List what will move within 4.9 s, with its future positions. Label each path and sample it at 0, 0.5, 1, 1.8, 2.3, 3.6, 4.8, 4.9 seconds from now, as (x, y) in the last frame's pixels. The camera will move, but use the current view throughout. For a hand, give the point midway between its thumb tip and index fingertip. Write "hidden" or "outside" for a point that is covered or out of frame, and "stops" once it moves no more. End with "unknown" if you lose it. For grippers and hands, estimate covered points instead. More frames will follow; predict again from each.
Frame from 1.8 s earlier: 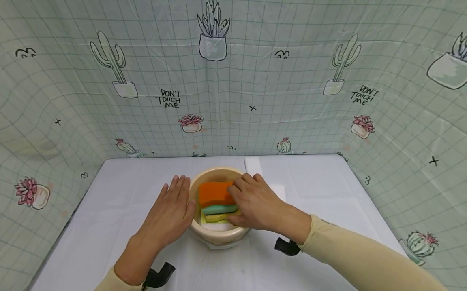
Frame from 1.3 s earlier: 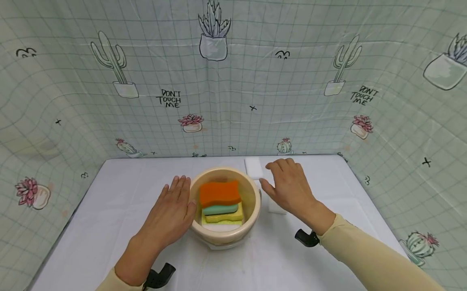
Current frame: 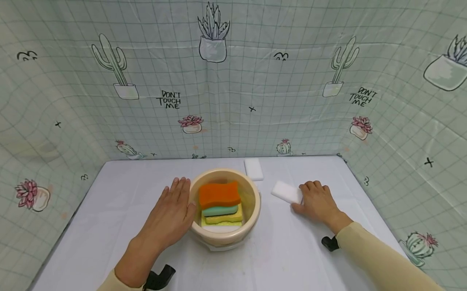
white rectangular sponge: (287, 192) (284, 185) (281, 177) (237, 180) (221, 202) (221, 215) stops
right hand: (299, 195) (296, 187) (293, 179) (253, 182) (236, 200) (236, 210) (260, 164) (261, 167)

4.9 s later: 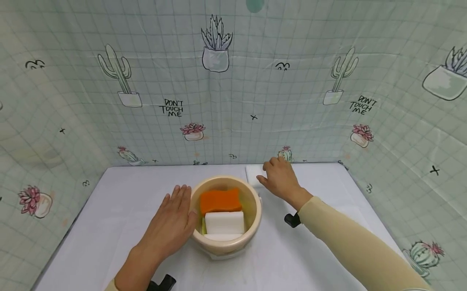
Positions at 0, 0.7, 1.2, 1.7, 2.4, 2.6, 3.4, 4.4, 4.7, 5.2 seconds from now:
white rectangular sponge: hidden hidden (267, 192) (278, 187) (277, 174) (266, 169) (220, 194) stops
right hand: (262, 174) (255, 193) (275, 194) (288, 188) (286, 178) (276, 174) (231, 192) (250, 170) (271, 166) (269, 175)

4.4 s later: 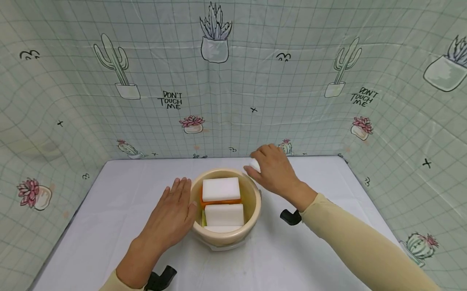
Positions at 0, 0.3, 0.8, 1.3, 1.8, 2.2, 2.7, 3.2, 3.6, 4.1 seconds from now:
white rectangular sponge: (257, 166) (257, 166) (262, 166) (263, 166) (266, 166) (272, 167) (265, 162) (230, 206) (227, 217) (229, 218)
right hand: (250, 164) (271, 160) (268, 168) (273, 170) (276, 170) (282, 171) (275, 166) (241, 203) (238, 211) (241, 208)

